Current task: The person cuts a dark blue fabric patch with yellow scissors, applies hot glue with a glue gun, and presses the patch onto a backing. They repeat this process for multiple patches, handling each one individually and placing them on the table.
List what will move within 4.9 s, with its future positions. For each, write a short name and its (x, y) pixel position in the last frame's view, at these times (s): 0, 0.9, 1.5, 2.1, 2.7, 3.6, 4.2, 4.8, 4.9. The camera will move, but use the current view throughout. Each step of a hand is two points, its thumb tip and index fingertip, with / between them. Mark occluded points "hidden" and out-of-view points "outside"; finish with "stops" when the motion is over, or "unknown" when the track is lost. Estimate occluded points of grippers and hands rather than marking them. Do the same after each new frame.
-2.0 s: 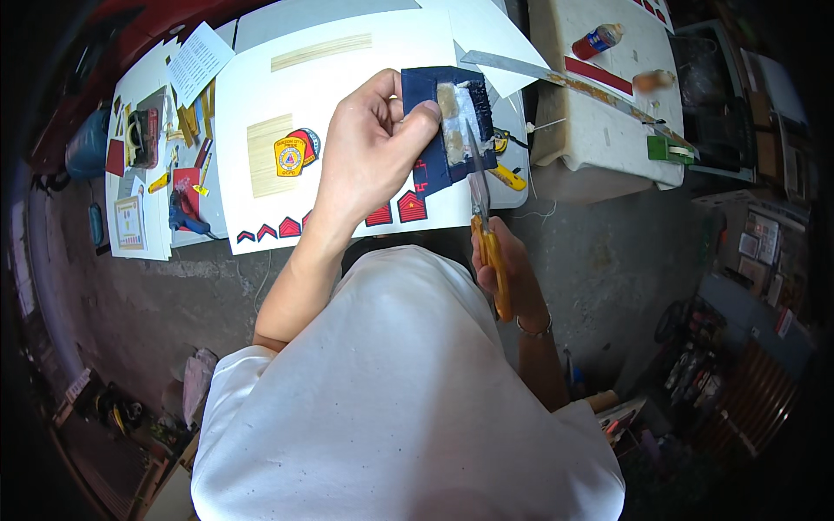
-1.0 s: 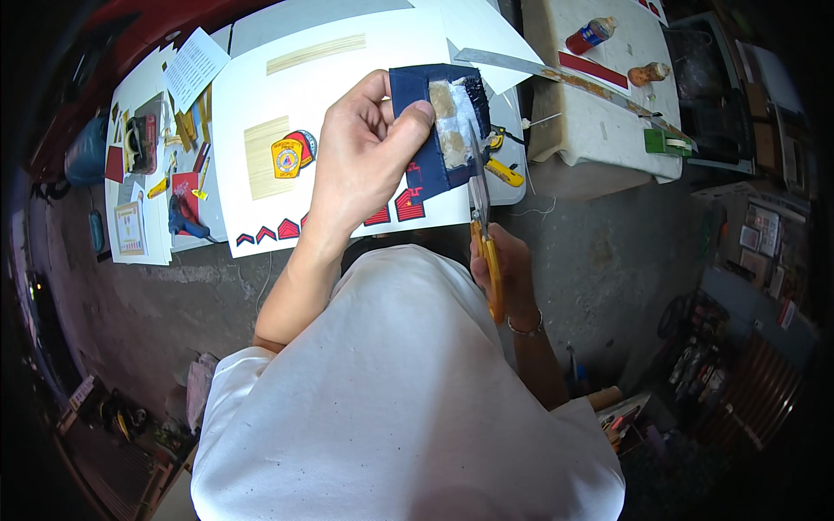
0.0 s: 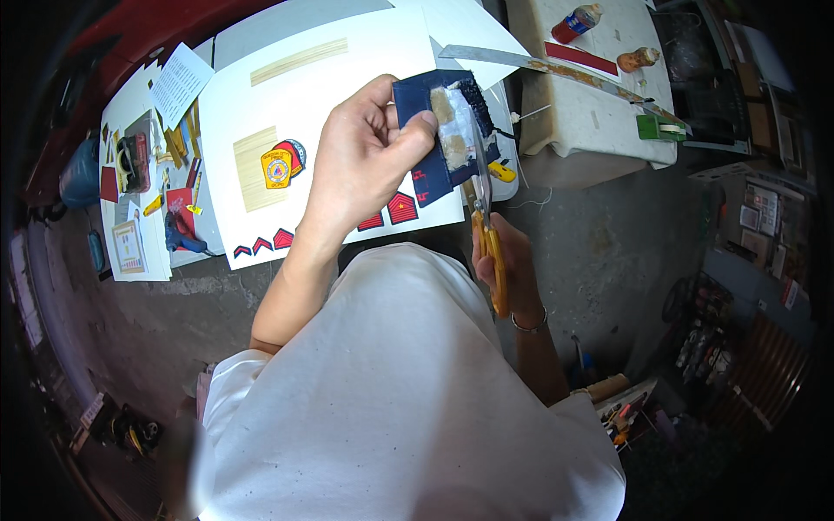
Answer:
dark blue fabric patch: (443, 130) (458, 142) (457, 149) (452, 149) (463, 148) (463, 154) (470, 156) (482, 166) (483, 167)
yellow-handled scissors: (486, 219) (492, 211) (492, 213) (486, 212) (493, 207) (490, 201) (493, 196) (505, 197) (506, 198)
left hand: (431, 117)/(428, 117) (449, 132)/(439, 134) (440, 141)/(436, 141) (439, 143)/(433, 144) (460, 114)/(450, 130) (458, 117)/(452, 137) (470, 122)/(461, 141) (483, 137)/(478, 153) (483, 136)/(478, 151)
right hand: (463, 258)/(487, 249) (497, 266)/(479, 245) (489, 270)/(482, 239) (465, 253)/(485, 245) (469, 245)/(491, 235) (475, 240)/(485, 229) (468, 236)/(488, 221) (486, 223)/(488, 222) (487, 218)/(488, 219)

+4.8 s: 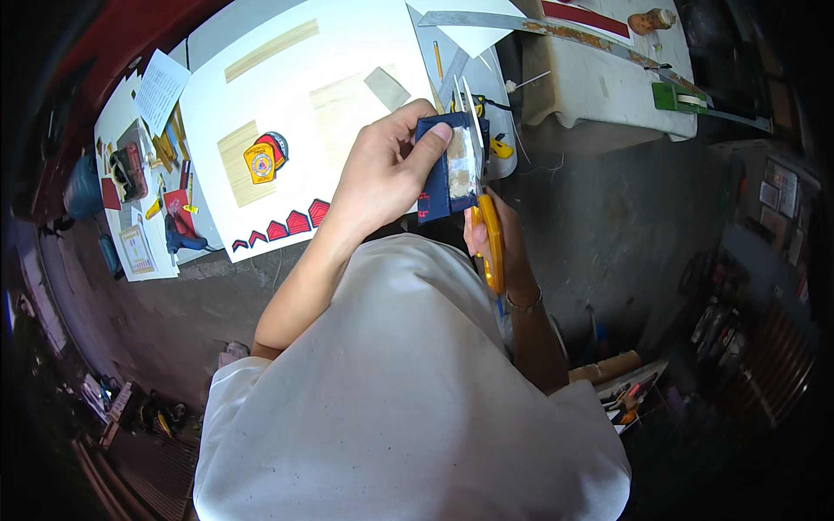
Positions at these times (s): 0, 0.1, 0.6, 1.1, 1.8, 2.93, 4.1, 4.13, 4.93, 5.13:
dark blue fabric patch: (448, 164) (452, 162) (446, 144) (426, 150) (425, 153) (341, 199) (363, 198) (363, 192) (339, 220) (335, 217)
yellow-handled scissors: (481, 195) (484, 194) (475, 177) (462, 176) (467, 166) (444, 135) stops
left hand: (446, 129)/(444, 147) (450, 126)/(447, 143) (439, 113)/(443, 126) (418, 123)/(423, 133) (419, 124)/(424, 138) (315, 193)/(328, 175) (357, 252)/(350, 242) (358, 244)/(349, 235) (319, 222)/(316, 212) (308, 214)/(304, 205)
right hand: (461, 223)/(468, 218) (465, 215)/(470, 213) (461, 189)/(467, 195) (447, 196)/(458, 200) (451, 188)/(463, 198) (399, 212)/(396, 204) (400, 246)/(401, 259) (395, 243)/(400, 258) (350, 195)/(341, 189) (345, 188)/(346, 183)

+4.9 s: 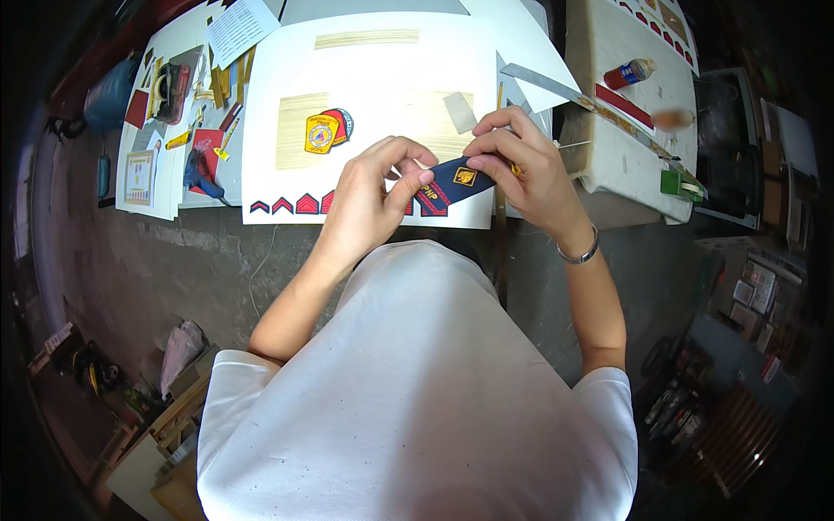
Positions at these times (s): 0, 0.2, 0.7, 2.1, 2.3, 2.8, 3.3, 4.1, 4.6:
dark blue fabric patch: (453, 181) (449, 178) (458, 154) (417, 141) (419, 134) (442, 121) (443, 178) (438, 175) (399, 204)
left hand: (433, 177)/(428, 170) (422, 168)/(416, 161) (419, 147)/(411, 145) (421, 169)/(422, 135) (432, 185)/(429, 135) (434, 177)/(436, 149) (407, 190)/(417, 164) (387, 150)/(389, 158) (356, 185)/(361, 187)
right hand: (476, 162)/(471, 154) (474, 155)/(476, 152) (492, 137)/(496, 133) (450, 196)/(454, 180) (450, 184)/(459, 165) (448, 178)/(451, 164) (480, 155)/(473, 141) (472, 137)/(469, 146) (424, 173)/(422, 179)

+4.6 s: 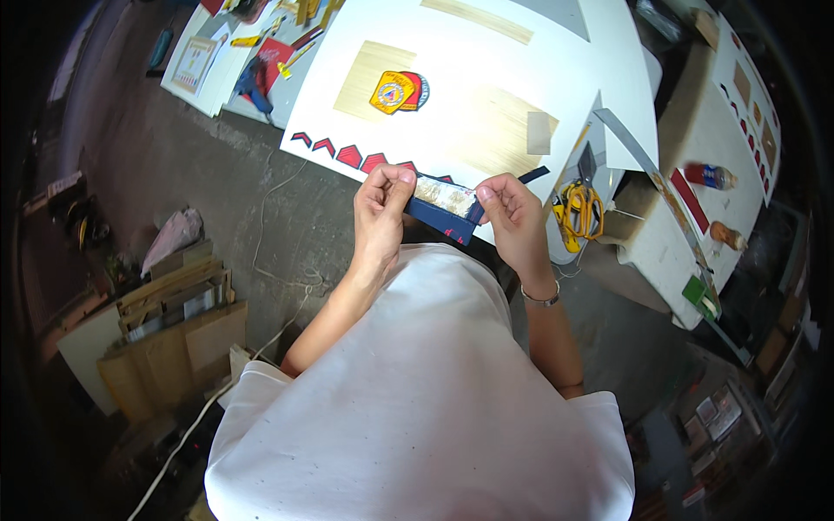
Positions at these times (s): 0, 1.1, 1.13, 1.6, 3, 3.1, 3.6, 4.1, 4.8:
dark blue fabric patch: (443, 208) (210, 169) (211, 168) (205, 145) (155, 135) stops
blue hot glue gun: (252, 86) (250, 76) (248, 76) (231, 84) (123, 142) (124, 141) (126, 133) (130, 128) (138, 122)
left hand: (409, 171)/(413, 174) (196, 176)/(200, 175) (197, 175)/(201, 173) (193, 157)/(196, 153) (150, 140)/(153, 139) stops
right hand: (481, 189)/(477, 193) (270, 93)/(286, 85) (270, 91)/(286, 85) (260, 95)/(276, 98) (157, 150)/(173, 142) (158, 149)/(173, 141) (159, 141)/(173, 134) (162, 137)/(175, 130) (168, 132)/(180, 127)

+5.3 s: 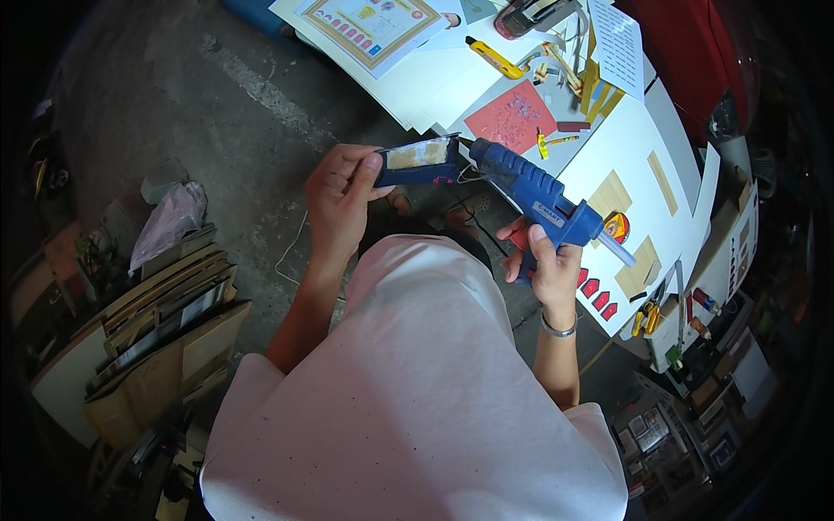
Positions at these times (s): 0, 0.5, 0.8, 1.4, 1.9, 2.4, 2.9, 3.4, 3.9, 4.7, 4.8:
dark blue fabric patch: (418, 162) (400, 155) (362, 150) (406, 175) (477, 251) (494, 289) (540, 237) (565, 219) (579, 243) (585, 238) (585, 237)
blue hot glue gun: (536, 194) (531, 193) (543, 159) (520, 149) (541, 165) stops
left hand: (373, 155)/(379, 152) (349, 150)/(356, 147) (318, 146)/(327, 141) (361, 162)/(368, 139) (440, 217)/(452, 200) (470, 250)/(481, 241) (528, 213)/(527, 194) (555, 262)/(553, 227) (569, 289)/(573, 233) (566, 284)/(568, 240) (565, 282)/(568, 240)
right hand: (527, 224)/(519, 209) (524, 224)/(522, 205) (524, 172)/(528, 167) (502, 167)/(521, 164) (539, 249)/(514, 252) (530, 295)/(521, 298) (545, 274)/(549, 277) (578, 261)/(571, 247) (617, 252)/(607, 257) (587, 264)/(586, 260) (588, 264)/(587, 260)

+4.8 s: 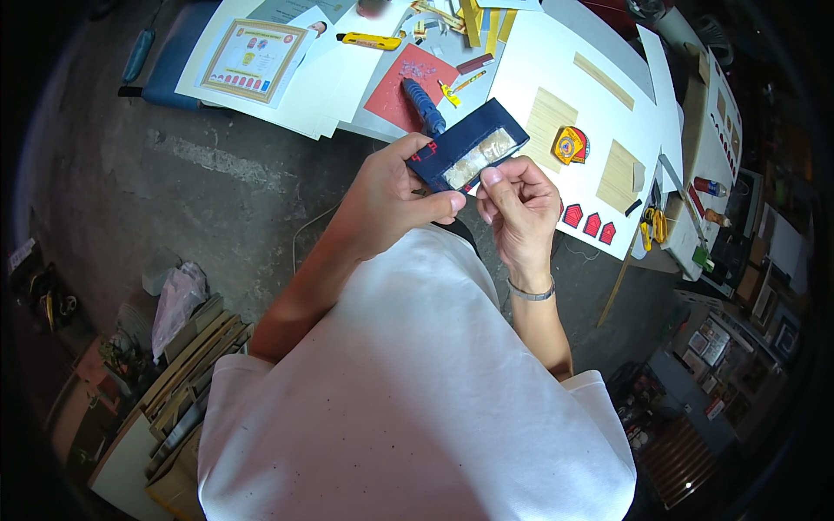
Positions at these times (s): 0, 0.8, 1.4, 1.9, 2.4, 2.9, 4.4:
dark blue fabric patch: (469, 148) (468, 156) (460, 167) (448, 171) (432, 160) (433, 187) (422, 179)
left hand: (463, 203)/(457, 161) (461, 208)/(456, 165) (449, 219)/(446, 177) (430, 222)/(426, 176) (423, 203)/(425, 166) (407, 191)/(440, 179) (400, 166)/(397, 154)
right hand: (488, 175)/(489, 171) (532, 152)/(522, 153) (540, 160)/(527, 166) (526, 175)/(516, 186) (511, 163)/(499, 187) (476, 177)/(478, 164) (459, 163)/(470, 162)

